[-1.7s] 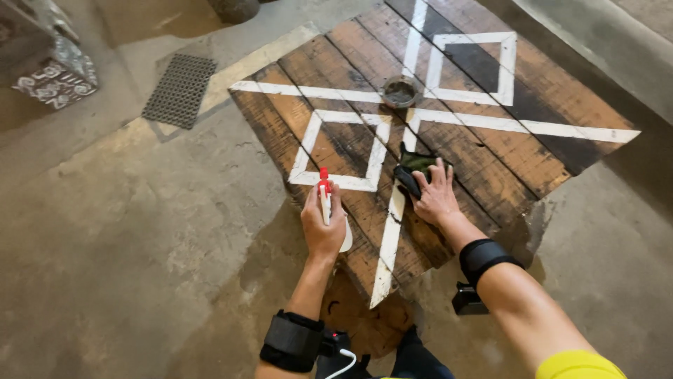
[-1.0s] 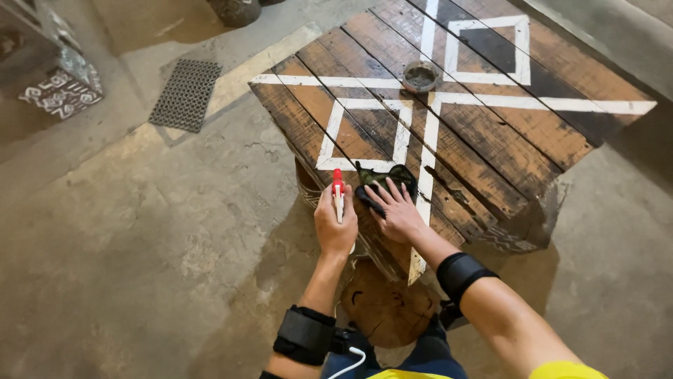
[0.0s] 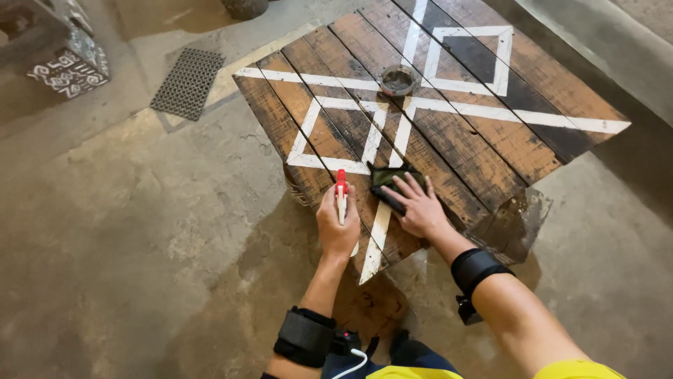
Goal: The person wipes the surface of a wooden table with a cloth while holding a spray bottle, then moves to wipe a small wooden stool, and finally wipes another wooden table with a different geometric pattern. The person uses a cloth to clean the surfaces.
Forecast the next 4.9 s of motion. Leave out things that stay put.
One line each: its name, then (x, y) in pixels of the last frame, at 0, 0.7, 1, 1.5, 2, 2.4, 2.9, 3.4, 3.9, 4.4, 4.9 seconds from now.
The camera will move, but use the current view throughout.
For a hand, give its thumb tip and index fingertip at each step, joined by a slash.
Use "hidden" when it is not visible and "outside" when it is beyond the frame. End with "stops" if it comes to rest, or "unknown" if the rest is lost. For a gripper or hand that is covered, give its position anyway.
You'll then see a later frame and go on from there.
white spray bottle with red nozzle: (343, 207) (352, 207) (326, 222) (316, 232) (353, 225) (373, 226) (362, 235) (298, 241) (324, 238) (368, 232) (430, 228)
dark green cloth: (395, 184) (417, 178) (371, 202) (363, 233) (413, 204) (435, 188) (425, 199) (353, 211) (365, 268) (427, 222) (446, 200)
left hand: (351, 187)/(352, 193) (361, 187)/(359, 191) (331, 200)/(330, 200) (321, 213)/(319, 212) (361, 205)/(357, 204) (383, 206)/(380, 204) (370, 216)/(367, 213) (305, 221)/(301, 220) (333, 220)/(330, 218) (377, 211)/(373, 208) (438, 205)/(432, 206)
right hand: (403, 214)/(383, 187) (400, 195)/(403, 174) (350, 230)/(347, 203) (346, 274)/(337, 243) (422, 224)/(399, 197) (452, 209)/(436, 176) (411, 214)/(422, 194) (339, 232)/(338, 206) (370, 300)/(345, 280) (429, 252)/(415, 228) (447, 204)/(445, 197)

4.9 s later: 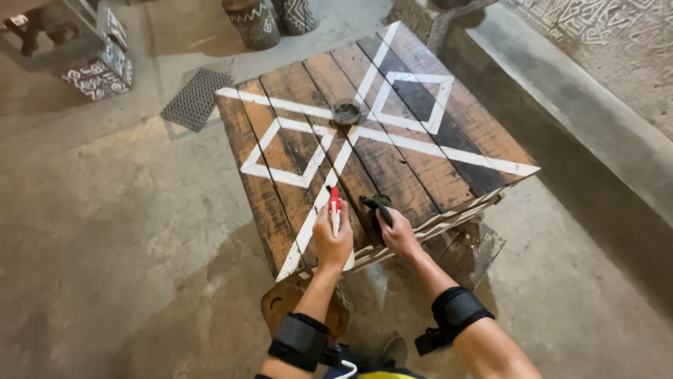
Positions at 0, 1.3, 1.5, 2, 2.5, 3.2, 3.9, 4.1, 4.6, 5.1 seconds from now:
white spray bottle with red nozzle: (336, 222) (327, 151) (325, 145) (323, 140) (335, 136) (340, 136) (344, 151) (351, 147) (320, 149) (330, 159)
dark green cloth: (379, 210) (364, 160) (359, 152) (348, 138) (350, 137) (379, 122) (398, 146) (408, 145) (363, 148) (361, 173)
left hand: (343, 202)/(343, 204) (333, 135)/(333, 137) (330, 130)/(328, 128) (327, 126)/(323, 125) (339, 123)/(333, 121) (344, 122)/(339, 122) (349, 137)/(348, 138) (358, 134)/(358, 138) (326, 135)/(325, 133) (336, 145)/(334, 143)
right hand: (377, 212)/(380, 207) (351, 179)/(348, 161) (347, 173)/(343, 156) (338, 158)/(332, 142) (341, 158)/(335, 145) (364, 138)/(366, 123) (391, 162)/(394, 150) (391, 163)/(401, 149) (350, 169)/(348, 156) (349, 200)/(347, 183)

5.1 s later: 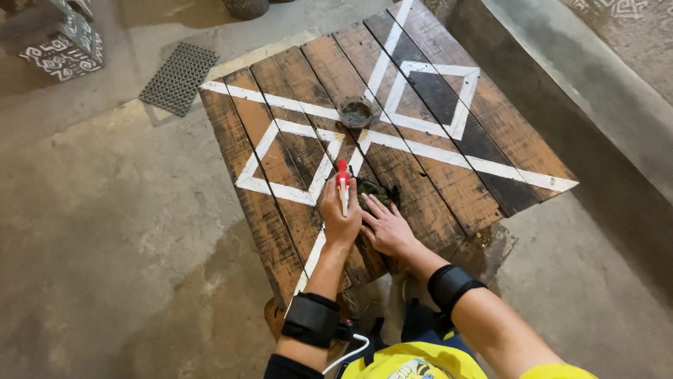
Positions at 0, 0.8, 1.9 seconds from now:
white spray bottle with red nozzle: (344, 196) (407, 228) (386, 271)
dark green cloth: (374, 197) (432, 187) (409, 255)
left hand: (351, 180)/(348, 175) (414, 210)/(407, 204) (396, 255)/(393, 249)
right hand: (361, 229)/(358, 207) (429, 211)/(427, 192) (404, 286)/(399, 271)

